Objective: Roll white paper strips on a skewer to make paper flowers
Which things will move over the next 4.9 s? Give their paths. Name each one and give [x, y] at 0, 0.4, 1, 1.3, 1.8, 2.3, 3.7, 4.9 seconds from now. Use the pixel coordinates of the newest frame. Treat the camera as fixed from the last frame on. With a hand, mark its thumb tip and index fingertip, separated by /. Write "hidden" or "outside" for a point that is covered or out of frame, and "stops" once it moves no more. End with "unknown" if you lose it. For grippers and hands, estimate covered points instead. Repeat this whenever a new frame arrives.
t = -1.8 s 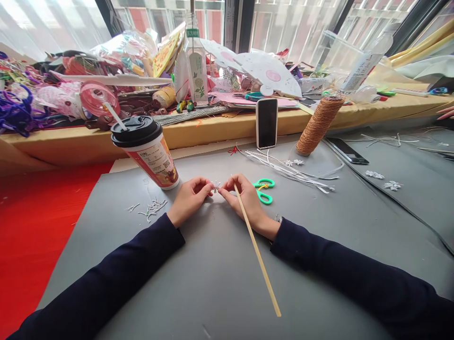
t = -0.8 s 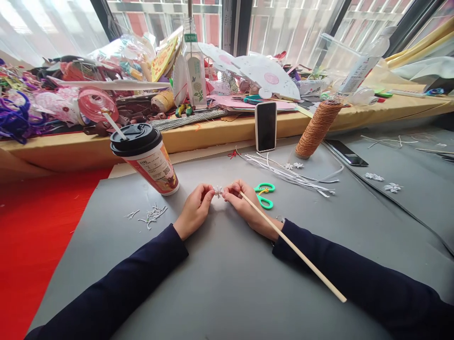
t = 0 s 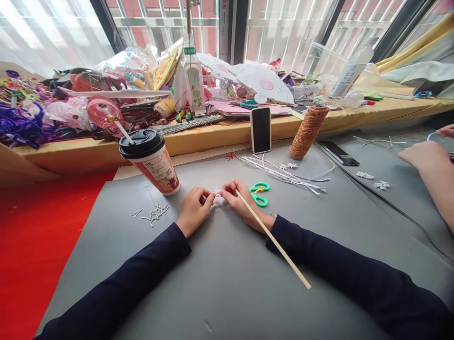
wooden skewer: [272, 239] [272, 240] [259, 255] [246, 253] [249, 237] [251, 222] [242, 223] [243, 230]
small white paper flower: [217, 194] [216, 193] [214, 194] [214, 194] [213, 184] [217, 182] [216, 180] [213, 182]
left hand: [214, 195]/[213, 199] [213, 194]/[212, 195] [212, 193]/[212, 195] [210, 191]/[212, 193] [208, 183]/[210, 185] [216, 179]/[214, 179] [218, 180]/[217, 181] [212, 179]/[213, 182]
right hand: [224, 192]/[233, 192] [223, 193]/[232, 193] [221, 197]/[227, 199] [221, 198]/[221, 201] [221, 187]/[225, 189] [222, 178]/[227, 178] [222, 181]/[223, 182] [224, 190]/[217, 191]

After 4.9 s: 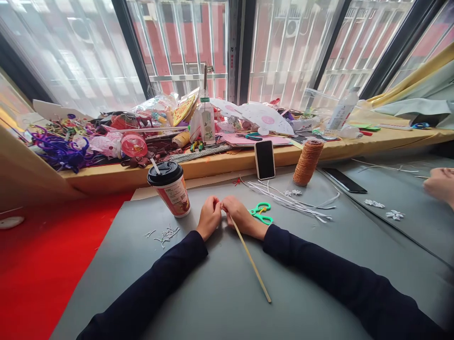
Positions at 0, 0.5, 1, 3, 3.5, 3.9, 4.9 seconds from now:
paper cup with black lid and straw: [171, 190] [171, 190] [171, 190] hidden hidden [245, 295] [242, 290]
wooden skewer: [250, 257] [255, 250] [254, 246] [247, 223] [248, 227] stops
left hand: [220, 203]/[221, 206] [220, 201]/[220, 201] [217, 203]/[215, 198] unknown
right hand: [231, 214]/[225, 214] [230, 205]/[233, 208] [231, 204]/[233, 205] stops

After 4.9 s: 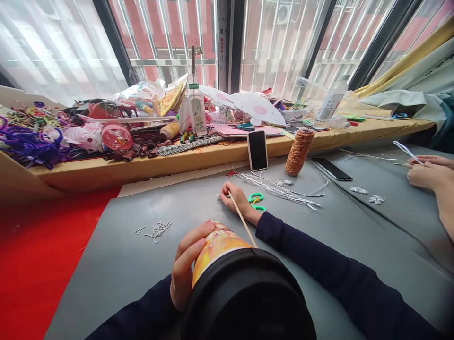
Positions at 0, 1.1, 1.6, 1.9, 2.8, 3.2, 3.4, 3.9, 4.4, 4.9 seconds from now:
paper cup with black lid and straw: [238, 281] hidden hidden [157, 175] [156, 180] stops
wooden skewer: [243, 221] [243, 218] [247, 228] [247, 229] [251, 241] [261, 234] [262, 235] [261, 235] [256, 230] [255, 235]

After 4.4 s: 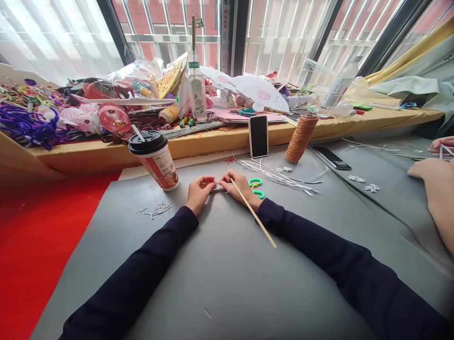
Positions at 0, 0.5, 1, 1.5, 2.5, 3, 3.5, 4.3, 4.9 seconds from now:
wooden skewer: [253, 212] [251, 217] [247, 223] [246, 225] [250, 228] [252, 215] [255, 211] [256, 213] [253, 214]
right hand: [224, 183]/[231, 183] [224, 184]/[228, 184] [223, 184]/[224, 186] [222, 185]/[223, 187] [219, 191]/[221, 192] [223, 181]/[230, 182] [221, 182]/[229, 181] [221, 184]/[229, 182] [222, 188]/[225, 185]

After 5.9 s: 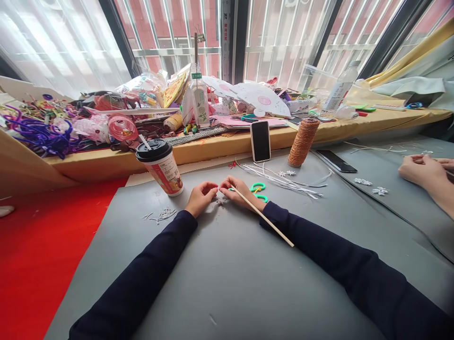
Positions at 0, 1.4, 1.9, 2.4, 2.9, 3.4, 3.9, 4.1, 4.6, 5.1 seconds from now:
wooden skewer: [262, 215] [258, 216] [261, 211] [263, 204] [263, 204] [262, 208] [249, 233] [250, 233] [252, 235] [251, 229]
right hand: [225, 190]/[230, 189] [223, 191]/[230, 189] [224, 192]/[230, 188] [224, 192]/[231, 186] [226, 191]/[231, 185] [225, 190]/[232, 185] [223, 194]/[225, 194] [225, 194]/[224, 194] [226, 198]/[222, 199] [225, 189]/[227, 191]

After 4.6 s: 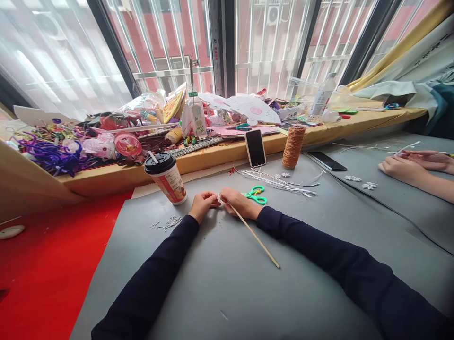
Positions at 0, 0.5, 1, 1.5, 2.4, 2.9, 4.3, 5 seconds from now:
wooden skewer: [254, 235] [253, 229] [252, 230] [257, 211] [255, 195] [270, 179] [278, 182] [268, 193]
small white paper flower: [219, 199] [221, 191] [218, 193] [216, 191] [218, 196] [216, 187] [224, 190] [221, 189]
left hand: [220, 195]/[218, 198] [221, 194]/[220, 191] [215, 191]/[213, 188] [215, 190]/[213, 188] [219, 196]/[219, 197] [216, 187]/[216, 188] [223, 192]/[223, 192] [219, 189]/[218, 190]
right hand: [227, 202]/[224, 203] [226, 194]/[228, 195] [225, 194]/[230, 194] [220, 192]/[229, 191] [224, 196]/[228, 191] [222, 187]/[230, 180] [230, 191]/[234, 184] [226, 188]/[232, 182]

